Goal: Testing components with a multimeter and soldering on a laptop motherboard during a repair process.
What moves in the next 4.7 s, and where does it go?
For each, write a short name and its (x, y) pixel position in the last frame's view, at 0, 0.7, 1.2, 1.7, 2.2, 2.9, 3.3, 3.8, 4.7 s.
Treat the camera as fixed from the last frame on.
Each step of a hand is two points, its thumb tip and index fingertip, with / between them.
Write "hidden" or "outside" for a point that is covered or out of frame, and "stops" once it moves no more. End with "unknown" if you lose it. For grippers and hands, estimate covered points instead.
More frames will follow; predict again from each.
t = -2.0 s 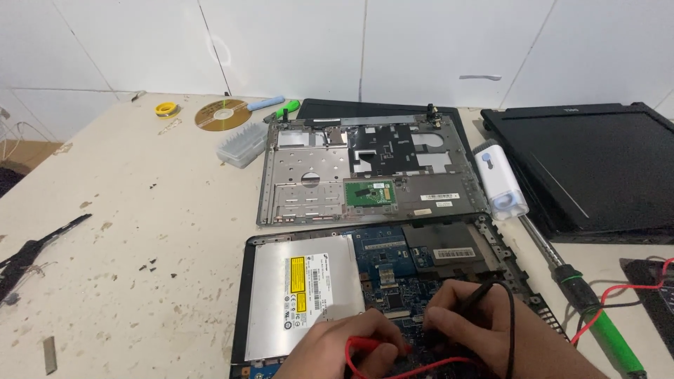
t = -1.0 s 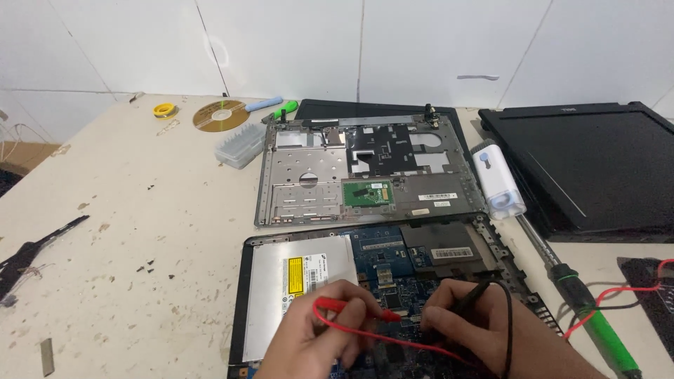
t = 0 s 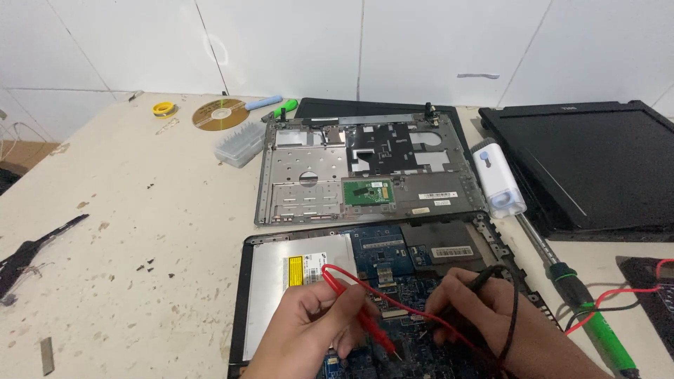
red multimeter probe: (365, 319) (376, 323) (378, 326) (372, 317) (378, 325) stops
left hand: (363, 281)/(379, 325) (379, 306)/(384, 323) (384, 308)/(388, 325) (367, 297)/(381, 312) (383, 314)/(388, 325) (383, 312)/(387, 326) (385, 312)/(386, 325) (381, 316)/(388, 330) (380, 318)/(388, 326)
right hand: (435, 277)/(429, 317) (421, 300)/(425, 327) (420, 305)/(434, 315) (420, 310)/(432, 335) (419, 307)/(434, 337) (419, 311)/(435, 340) (417, 310)/(434, 339) (422, 309)/(428, 340) (422, 308)/(426, 341)

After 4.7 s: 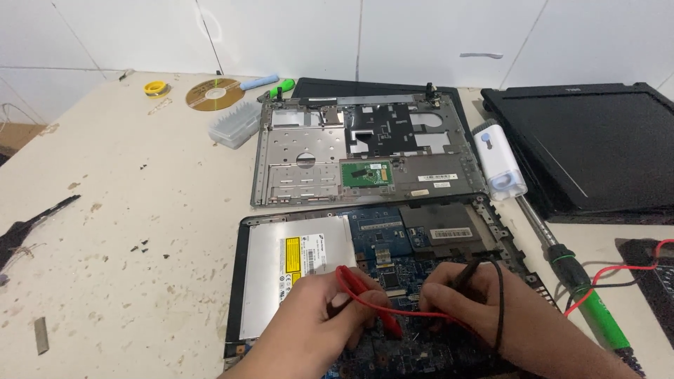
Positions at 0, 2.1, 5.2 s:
red multimeter probe: (377, 304) (640, 239) outside
green-handled soldering iron: (570, 268) (570, 268) (440, 297)
left hand: (380, 296)/(387, 304) (328, 287)/(330, 258) (443, 308)/(425, 344)
right hand: (421, 287)/(425, 318) (609, 249)/(624, 256) (439, 313)/(420, 274)

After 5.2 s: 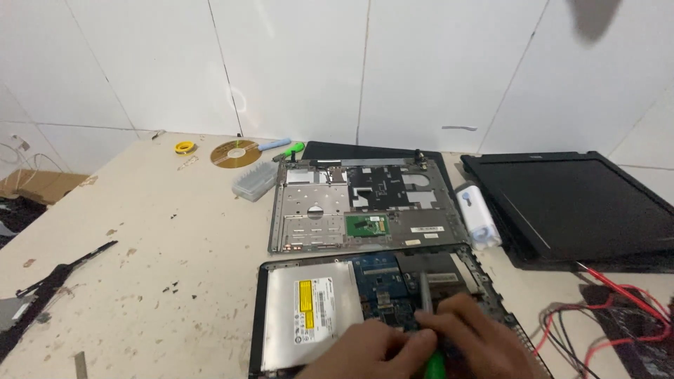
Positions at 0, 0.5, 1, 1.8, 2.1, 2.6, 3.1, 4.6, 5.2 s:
green-handled soldering iron: (430, 335) (489, 288) (504, 292) (526, 311) (537, 313) (550, 311) (553, 326) (553, 335) (551, 333)
right hand: (432, 351)/(414, 314) (496, 257)/(494, 279) (514, 258)/(502, 290) (529, 267)/(518, 303) (542, 270)/(535, 304) (562, 266)/(554, 302) (567, 279)/(558, 325) (560, 301)/(546, 326) (543, 332)/(538, 323)

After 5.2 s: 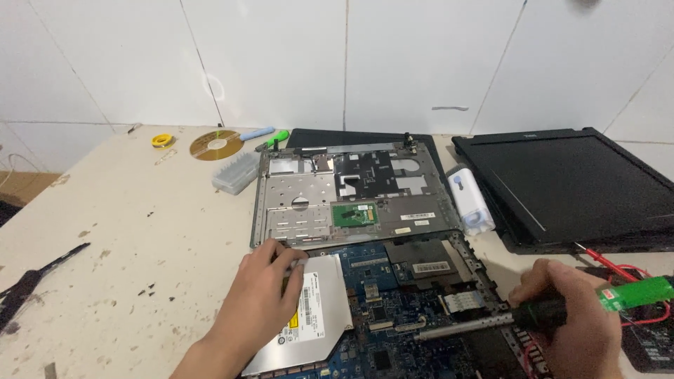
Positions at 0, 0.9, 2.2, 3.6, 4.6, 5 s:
green-handled soldering iron: (537, 314) (517, 302) stops
right hand: (526, 310)/(521, 302) (531, 261)/(520, 298) (529, 271)/(528, 302) (526, 273)/(528, 306) (532, 270)/(532, 309) (532, 269)/(521, 300)

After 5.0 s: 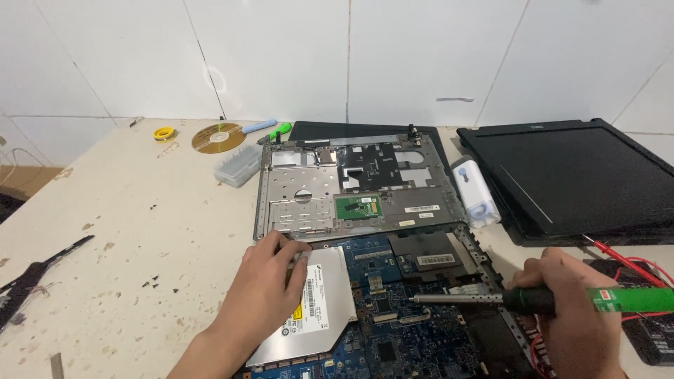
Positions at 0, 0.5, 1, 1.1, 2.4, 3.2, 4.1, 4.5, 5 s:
green-handled soldering iron: (528, 300) (527, 303) (528, 302) (544, 300) (581, 297) stops
right hand: (541, 262)/(528, 294) (538, 268)/(531, 300) (543, 259)/(530, 301) (558, 254)/(550, 297) (593, 249)/(588, 284) (593, 249)/(594, 286) (589, 250)/(590, 287) (594, 250)/(590, 285) (595, 245)/(584, 285)

